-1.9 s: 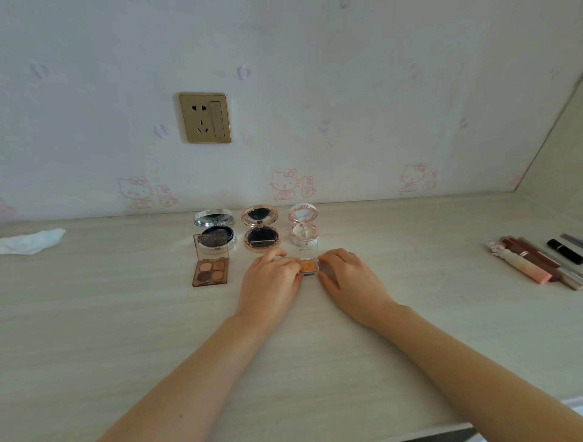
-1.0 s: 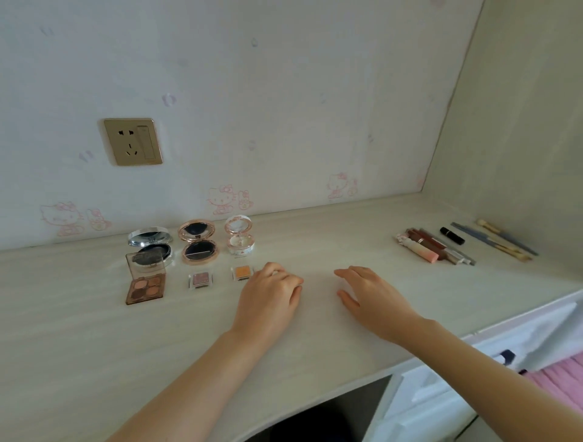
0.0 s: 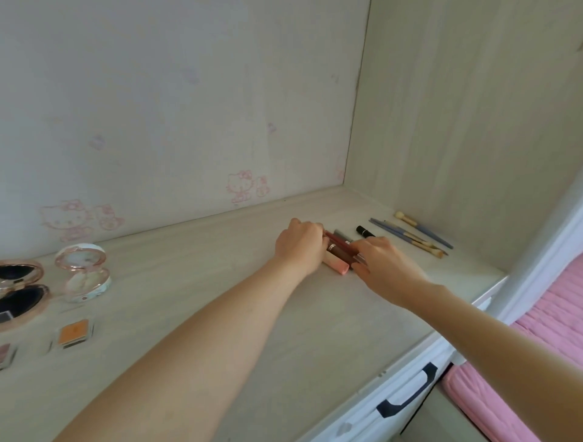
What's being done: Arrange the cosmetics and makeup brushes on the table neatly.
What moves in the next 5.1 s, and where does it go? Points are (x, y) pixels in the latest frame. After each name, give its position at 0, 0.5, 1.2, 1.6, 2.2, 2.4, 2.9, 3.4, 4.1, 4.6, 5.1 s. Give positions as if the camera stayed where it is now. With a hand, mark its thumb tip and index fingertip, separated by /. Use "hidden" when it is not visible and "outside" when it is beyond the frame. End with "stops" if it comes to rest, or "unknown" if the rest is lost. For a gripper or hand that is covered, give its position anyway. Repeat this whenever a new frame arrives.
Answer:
brown lipstick with rose-gold tube: (334, 249) (340, 248) (307, 224) (195, 260) outside outside outside outside outside outside outside
brown lipstick cap: (346, 257) (353, 257) (313, 243) (220, 268) outside outside outside outside outside outside outside
left hand: (324, 233)/(321, 232) (331, 231)/(325, 235) (312, 224)/(308, 214) (195, 260)/(185, 257) outside outside outside outside outside outside outside
right hand: (352, 259)/(349, 246) (353, 260)/(352, 246) (313, 249)/(314, 244) (225, 270)/(218, 261) (11, 362)/(1, 346) outside outside outside outside outside outside

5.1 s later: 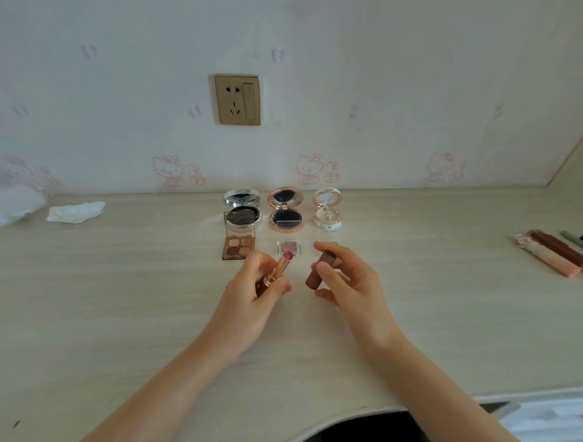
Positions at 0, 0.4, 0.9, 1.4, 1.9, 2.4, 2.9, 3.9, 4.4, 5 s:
brown lipstick with rose-gold tube: (273, 273) (308, 268) (381, 223) (374, 214) (361, 204) stops
brown lipstick cap: (321, 271) (351, 273) (412, 234) (391, 221) (372, 211) stops
left hand: (284, 276)/(280, 274) (310, 261)/(325, 264) (390, 219)/(386, 219) (374, 214)/(373, 214) (358, 206)/(360, 206) (365, 206)/(362, 204) (385, 183)/(388, 173) (577, 230)/outside (579, 237)/outside (573, 212)/(582, 206)
right hand: (319, 266)/(312, 248) (351, 270)/(355, 259) (408, 233)/(415, 221) (391, 225)/(389, 210) (371, 219)/(371, 210) (375, 224)/(381, 204) (452, 236)/(448, 221) outside outside outside

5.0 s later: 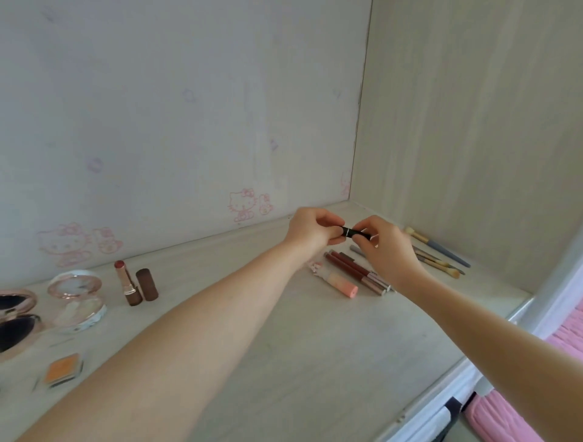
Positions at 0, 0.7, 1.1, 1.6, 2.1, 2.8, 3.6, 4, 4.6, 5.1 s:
black lipstick: (346, 231) (107, 366) outside outside outside outside outside (49, 389) (134, 320) (134, 303)
black lipstick cap: (361, 234) (134, 349) outside outside outside outside outside (102, 377) (161, 321) (147, 305)
left hand: (337, 233)/(342, 226) (109, 380)/(106, 361) outside outside outside outside outside (63, 401)/(56, 393) (135, 327)/(132, 324) (127, 314)/(132, 311)
right hand: (355, 234)/(354, 230) (140, 349)/(134, 339) outside outside outside outside outside (115, 369)/(111, 341) (167, 321)/(163, 311) (150, 306)/(155, 298)

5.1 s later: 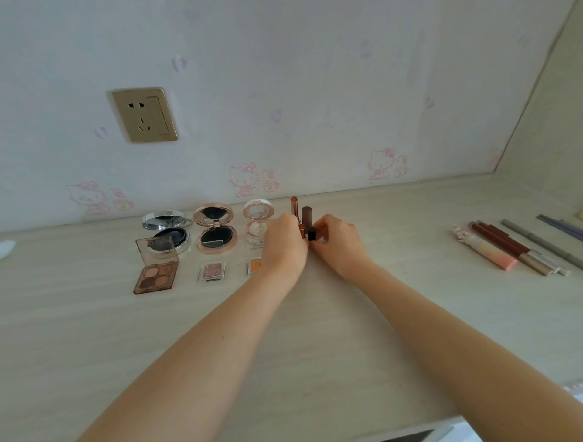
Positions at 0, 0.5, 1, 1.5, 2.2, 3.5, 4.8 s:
pink lip gloss with white bunny cap: (485, 249) (485, 249) (485, 249) (485, 249) (483, 247) (349, 249) (201, 277)
left hand: (297, 238)/(299, 237) (298, 237)/(297, 228) (308, 229)/(307, 214) (424, 258)/(426, 249) (453, 240)/(450, 213) (334, 234)/(336, 225) (202, 295)/(200, 274)
right hand: (311, 237)/(312, 232) (313, 240)/(314, 229) (353, 250)/(351, 236) (478, 277)/(472, 260) (506, 246)/(476, 231) (356, 256)/(366, 259) (204, 290)/(217, 282)

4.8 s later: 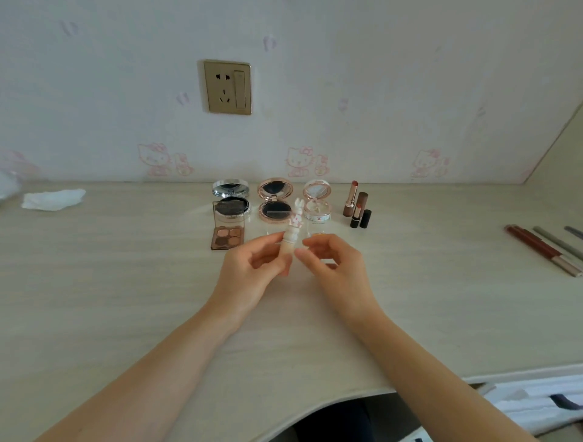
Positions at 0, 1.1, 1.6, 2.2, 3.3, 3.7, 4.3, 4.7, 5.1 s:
pink lip gloss with white bunny cap: (291, 237) (308, 253) (309, 253) (309, 258) (309, 253) (308, 253) (310, 251) (325, 245) (341, 248)
left hand: (292, 253)/(294, 234) (301, 267)/(296, 260) (298, 264)/(297, 254) (303, 275)/(299, 259) (301, 268)/(299, 258) (300, 267)/(298, 256) (305, 268)/(300, 250) (311, 272)/(316, 249) (332, 282)/(334, 254)
right hand: (295, 249)/(302, 243) (309, 251)/(309, 238) (311, 252)/(316, 230) (308, 249)/(314, 235) (312, 248)/(320, 230) (312, 248)/(320, 228) (320, 240)/(324, 227) (335, 231)/(331, 220) (350, 226)/(345, 219)

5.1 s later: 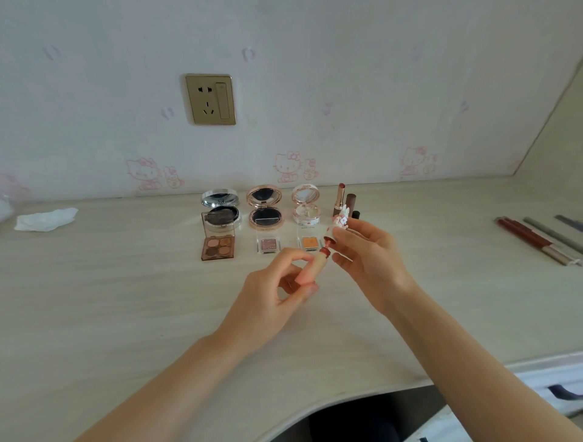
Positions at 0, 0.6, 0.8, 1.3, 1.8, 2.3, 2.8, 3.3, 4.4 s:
pink lip gloss with white bunny cap: (324, 252) (351, 257) (346, 257) (340, 256) (340, 256) (339, 256) (339, 257) (339, 255) (335, 257)
left hand: (318, 286)/(317, 259) (365, 283)/(369, 274) (359, 281)/(361, 274) (354, 275)/(354, 272) (355, 276)/(356, 273) (355, 277)/(356, 274) (354, 275)/(356, 270) (354, 275)/(357, 272) (483, 247)/(487, 241)
right hand: (333, 230)/(329, 223) (349, 238)/(345, 230) (341, 239)/(339, 233) (336, 242)/(338, 244) (331, 239)/(332, 238) (331, 241)/(336, 245) (335, 240)/(343, 241) (333, 240)/(340, 243) (540, 253)/(533, 244)

